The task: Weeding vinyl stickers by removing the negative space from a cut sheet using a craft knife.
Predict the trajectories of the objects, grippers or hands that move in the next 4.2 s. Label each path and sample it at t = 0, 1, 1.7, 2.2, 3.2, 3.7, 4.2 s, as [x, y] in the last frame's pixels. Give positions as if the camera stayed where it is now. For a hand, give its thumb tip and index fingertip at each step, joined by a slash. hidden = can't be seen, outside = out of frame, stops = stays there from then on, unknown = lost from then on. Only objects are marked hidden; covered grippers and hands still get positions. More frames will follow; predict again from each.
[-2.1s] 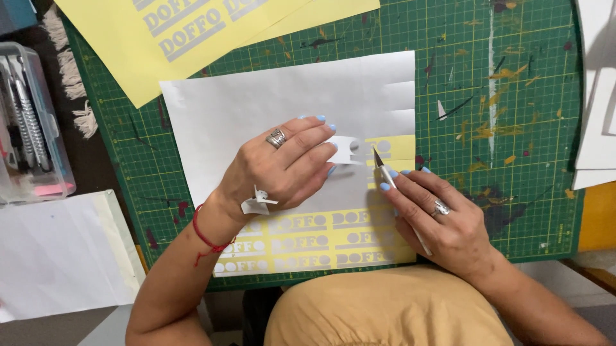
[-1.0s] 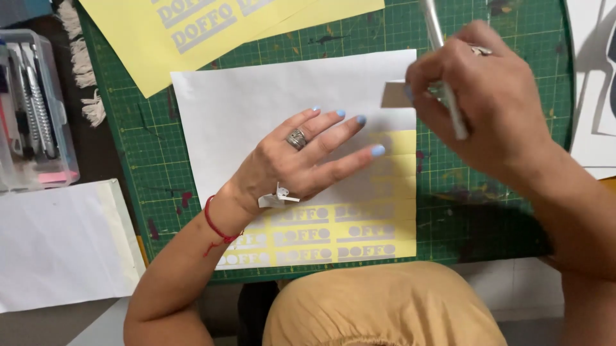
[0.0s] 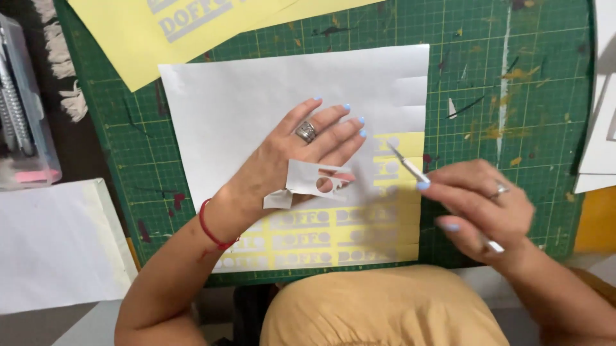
silver craft knife: [443, 195] [419, 197] [418, 194] [419, 194] [435, 196] [431, 188] [420, 185]
silver vinyl scrap with letter cutouts: [320, 180] [321, 178] [325, 174] [326, 174] [317, 166] [360, 132] [340, 119]
left hand: [357, 177]/[361, 135] [348, 179]/[357, 137] [357, 175]/[367, 141] [353, 168]/[370, 145] [340, 157]/[347, 154] [383, 124]/[398, 115] [353, 119]/[366, 128]
right hand: [446, 222]/[426, 188] [416, 196]/[403, 185] [414, 194]/[402, 182] [412, 196]/[402, 183] [433, 198]/[419, 184] [424, 190]/[417, 174] [415, 191]/[406, 171]

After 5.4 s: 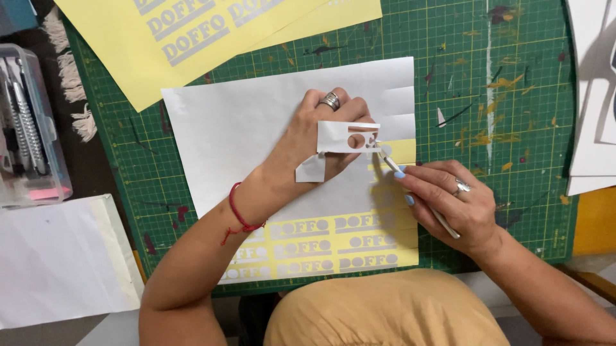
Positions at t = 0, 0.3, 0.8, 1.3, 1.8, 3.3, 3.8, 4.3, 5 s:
silver craft knife: [417, 192] [416, 192] [414, 191] [413, 189] [423, 191] [435, 182] stops
silver vinyl scrap with letter cutouts: [346, 137] [342, 126] [340, 120] [338, 116] [340, 117] [336, 117] [358, 152] [337, 128] [318, 114]
curled silver vinyl scrap: hidden hidden [384, 137] [388, 133] [391, 131] [393, 128] [405, 123] [395, 111] [376, 109]
left hand: [364, 132]/[365, 136] [372, 130]/[366, 131] [370, 124]/[371, 132] [373, 117]/[371, 127] [379, 116]/[372, 125] [367, 118]/[376, 123] [381, 153]/[404, 131] [366, 125]/[395, 118] [356, 122]/[368, 118]
right hand: [412, 194]/[401, 177] [415, 197]/[403, 180] [413, 194]/[401, 178] [412, 193]/[400, 176] [424, 189]/[411, 175] [436, 177]/[421, 164] [433, 175]/[422, 163] [432, 178]/[421, 164] [426, 179]/[418, 165]

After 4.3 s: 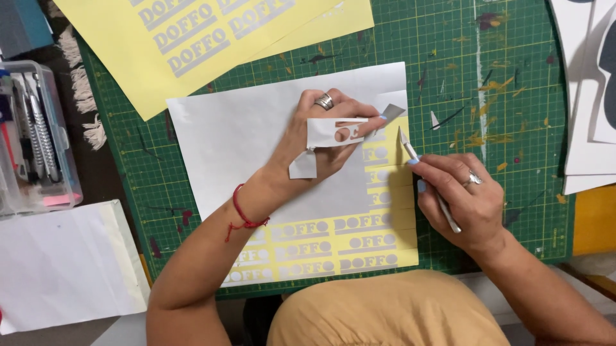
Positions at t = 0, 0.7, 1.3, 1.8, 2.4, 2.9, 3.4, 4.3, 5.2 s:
silver craft knife: [427, 180] [426, 180] [399, 172] [401, 174] [398, 173] [397, 173] [396, 173] [398, 179] [396, 178]
silver vinyl scrap with letter cutouts: [334, 133] [315, 119] [306, 109] [299, 106] [296, 106] [303, 111] [296, 108] stops
curled silver vinyl scrap: [389, 114] [371, 113] [363, 114] [358, 116] [357, 119] [358, 126] [352, 131] stops
left hand: [362, 129]/[389, 121] [351, 126]/[363, 122] [348, 131]/[349, 133] [343, 133]/[348, 131] [342, 140]/[339, 123] [349, 141]/[363, 126] [338, 145]/[348, 131] stops
right hand: [427, 179]/[416, 165] [421, 180]/[413, 167] [393, 186]/[390, 160] [395, 182]/[391, 163] [395, 181]/[389, 162] [394, 180]/[387, 162] [394, 181]/[387, 162] [397, 189]/[386, 169] [396, 189]/[387, 166]

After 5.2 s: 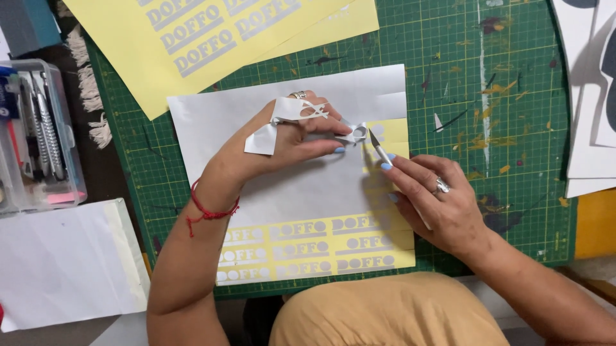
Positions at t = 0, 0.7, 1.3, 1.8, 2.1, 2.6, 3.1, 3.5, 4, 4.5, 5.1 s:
silver craft knife: [398, 180] [397, 178] [396, 182] [396, 181] [396, 181] [396, 181] [454, 167] [427, 91] [463, 40] [370, 82] [414, 179]
silver vinyl scrap with letter cutouts: [299, 110] [301, 110] [298, 109] [293, 104] [290, 102] [282, 99] [274, 100] [296, 119] [317, 128] [314, 124] [315, 134]
curled silver vinyl scrap: [354, 134] [355, 134] [352, 134] [351, 129] [350, 129] [343, 126] [356, 108] [376, 128] [405, 74] [327, 124] [320, 137]
left hand: [341, 146]/[348, 135] [341, 147]/[347, 138] [340, 147]/[347, 136] [338, 143]/[350, 126] [336, 141]/[348, 124] [331, 138]/[347, 121] [340, 121]/[356, 97] [351, 141]/[374, 132] [359, 164]/[390, 149] [342, 129]/[356, 112] [331, 157]/[351, 126]
right hand: [399, 190]/[390, 168] [394, 186]/[386, 165] [394, 195]/[384, 172] [393, 191]/[384, 171] [393, 191]/[384, 171] [393, 191]/[384, 171] [432, 171]/[423, 164] [401, 121]/[408, 109] [432, 60]/[437, 58] [354, 160]/[348, 129] [397, 170]/[393, 164]

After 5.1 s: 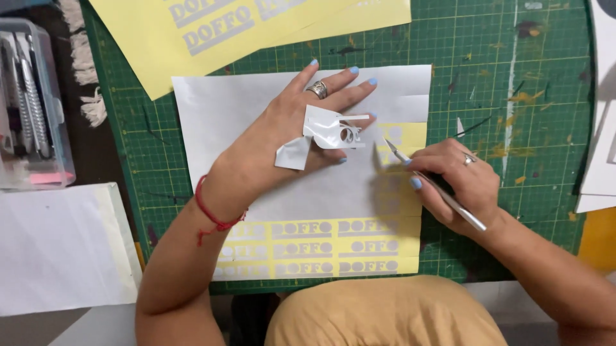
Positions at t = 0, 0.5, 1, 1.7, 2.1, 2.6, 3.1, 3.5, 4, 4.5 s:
silver craft knife: [433, 184] [428, 181] [425, 179] [429, 177] [438, 183] [415, 202] [417, 205] [455, 179] [425, 174] [422, 171]
silver vinyl scrap with letter cutouts: [332, 129] [328, 132] [329, 133] [335, 128] [334, 118] [357, 152] [350, 143] [344, 136] [340, 133] [337, 123]
curled silver vinyl scrap: [337, 133] [333, 137] [334, 138] [340, 132] [339, 119] [360, 153] [352, 145] [347, 139] [344, 136] [341, 127]
left hand: [348, 154]/[370, 123] [342, 151]/[368, 139] [348, 152]/[370, 138] [351, 138]/[377, 135] [357, 133]/[380, 105] [376, 127]/[382, 118] [363, 128]/[373, 103] [371, 140]/[374, 104] [367, 139]/[376, 110] [368, 143]/[384, 95]
right hand: [416, 173]/[412, 167] [414, 173]/[403, 166] [411, 170]/[400, 163] [413, 169]/[403, 160] [424, 174]/[415, 169] [404, 211]/[396, 188] [418, 198]/[386, 191] [438, 169]/[429, 160] [418, 173]/[404, 157] [413, 171]/[402, 152]

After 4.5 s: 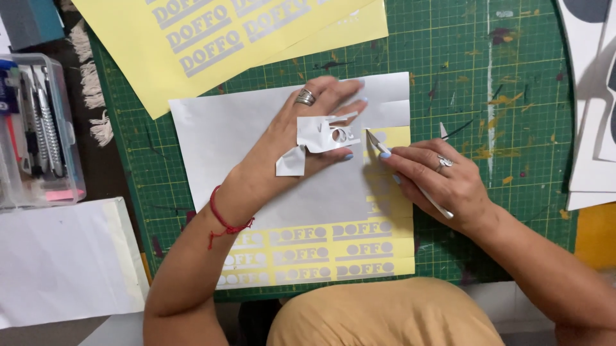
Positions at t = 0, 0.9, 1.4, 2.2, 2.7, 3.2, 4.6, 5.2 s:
silver craft knife: [408, 175] [417, 174] [422, 174] [418, 171] [418, 174] [417, 172] [449, 160] [444, 153]
silver vinyl sheet on yellow backing, partly weeded: [301, 182] [312, 186] stops
silver vinyl scrap with letter cutouts: [324, 133] [335, 128] [344, 141] [340, 136] [341, 129] [339, 119] [342, 117] [338, 129]
curled silver vinyl scrap: [328, 136] [340, 131] [349, 143] [344, 138] [345, 131] [344, 122] [347, 119] [342, 131]
silver vinyl strip: hidden hidden hidden hidden [386, 122] [387, 117] [390, 109] [392, 105]
left hand: [354, 150]/[367, 105] [358, 123]/[359, 126] [347, 122]/[364, 132] [349, 125]/[359, 128] [360, 119]/[363, 127] [373, 118]/[366, 108] [366, 108]/[364, 108] [365, 116]/[382, 112]
right hand: [400, 176]/[388, 158] [412, 172]/[394, 158] [416, 171]/[399, 156] [413, 169]/[397, 154] [413, 173]/[396, 158] [410, 170]/[397, 159] [444, 150]/[425, 144] [433, 146]/[418, 136]

